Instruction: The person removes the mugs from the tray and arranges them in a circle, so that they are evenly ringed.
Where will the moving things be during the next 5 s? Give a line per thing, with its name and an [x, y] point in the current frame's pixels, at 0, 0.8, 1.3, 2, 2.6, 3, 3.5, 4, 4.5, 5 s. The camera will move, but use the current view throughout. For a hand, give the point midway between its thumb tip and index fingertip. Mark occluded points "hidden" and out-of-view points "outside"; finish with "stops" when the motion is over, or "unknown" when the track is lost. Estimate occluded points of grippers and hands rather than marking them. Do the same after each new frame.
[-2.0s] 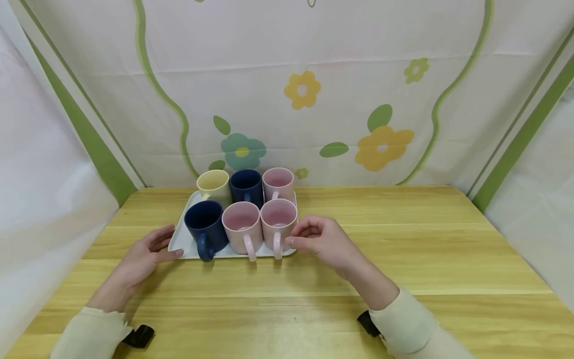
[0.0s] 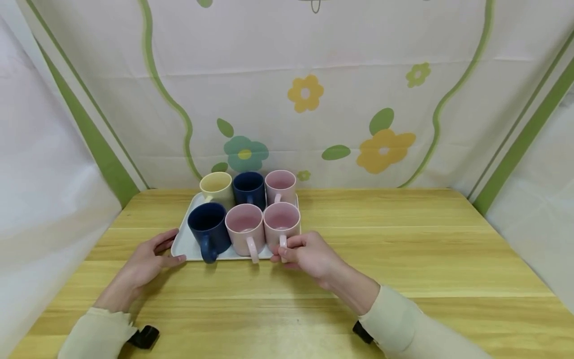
pink mug: [282, 226] [283, 231] [302, 215] [334, 200] [353, 192] [358, 190] [360, 190] [360, 191] [363, 191] [365, 187]
right hand: [275, 254] [296, 251] [315, 235] [347, 219] [365, 207] [371, 203] [373, 201] [374, 202] [383, 197] [390, 188]

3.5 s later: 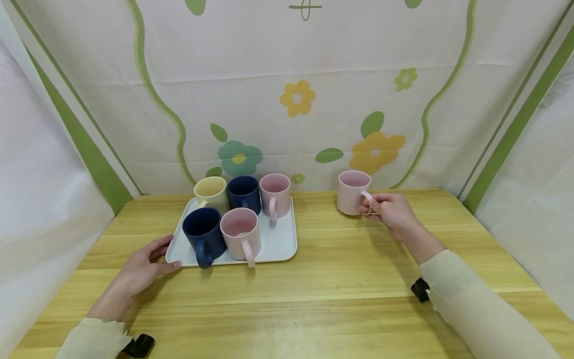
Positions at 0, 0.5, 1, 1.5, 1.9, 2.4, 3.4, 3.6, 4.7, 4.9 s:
right hand: [366, 202] [368, 203] [376, 198] [382, 189] [384, 186] [384, 184] [371, 175] [360, 176] [298, 211] [292, 217]

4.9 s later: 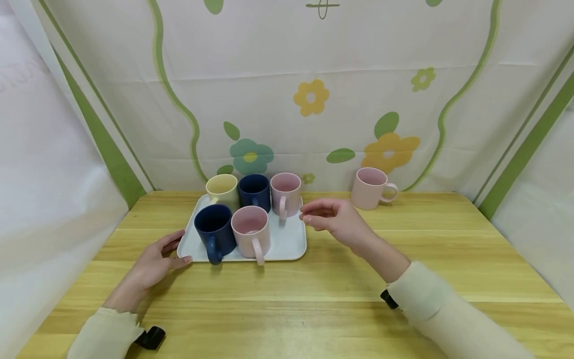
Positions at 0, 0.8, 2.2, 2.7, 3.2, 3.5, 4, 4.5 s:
pink mug: [251, 230] [251, 230] [250, 230] [251, 230] [256, 230] [263, 230] [273, 224] [281, 219]
right hand: [303, 217] [273, 241] [251, 259] [252, 256] [266, 247] [276, 246] [290, 240] [300, 234]

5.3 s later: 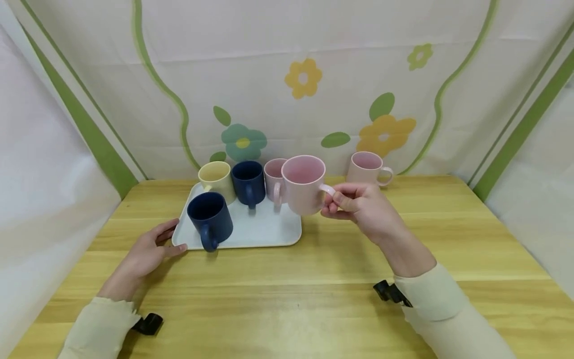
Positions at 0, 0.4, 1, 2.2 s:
pink mug: [304, 183] [324, 174] [349, 171] [379, 185]
right hand: [328, 200] [348, 188] [372, 183] [408, 197]

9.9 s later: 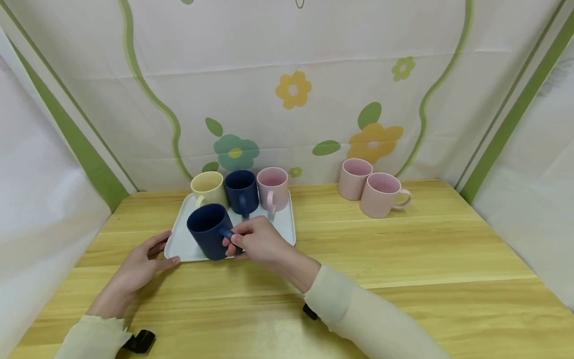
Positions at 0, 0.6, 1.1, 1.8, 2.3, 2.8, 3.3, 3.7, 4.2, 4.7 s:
dark blue mug: [212, 230] [244, 222] [282, 214] [322, 200] [333, 198] [339, 198] [341, 198] [338, 196] [336, 191] [335, 190]
right hand: [225, 243] [263, 236] [303, 229] [334, 214] [341, 209] [345, 209] [343, 210] [334, 209] [327, 201] [323, 199]

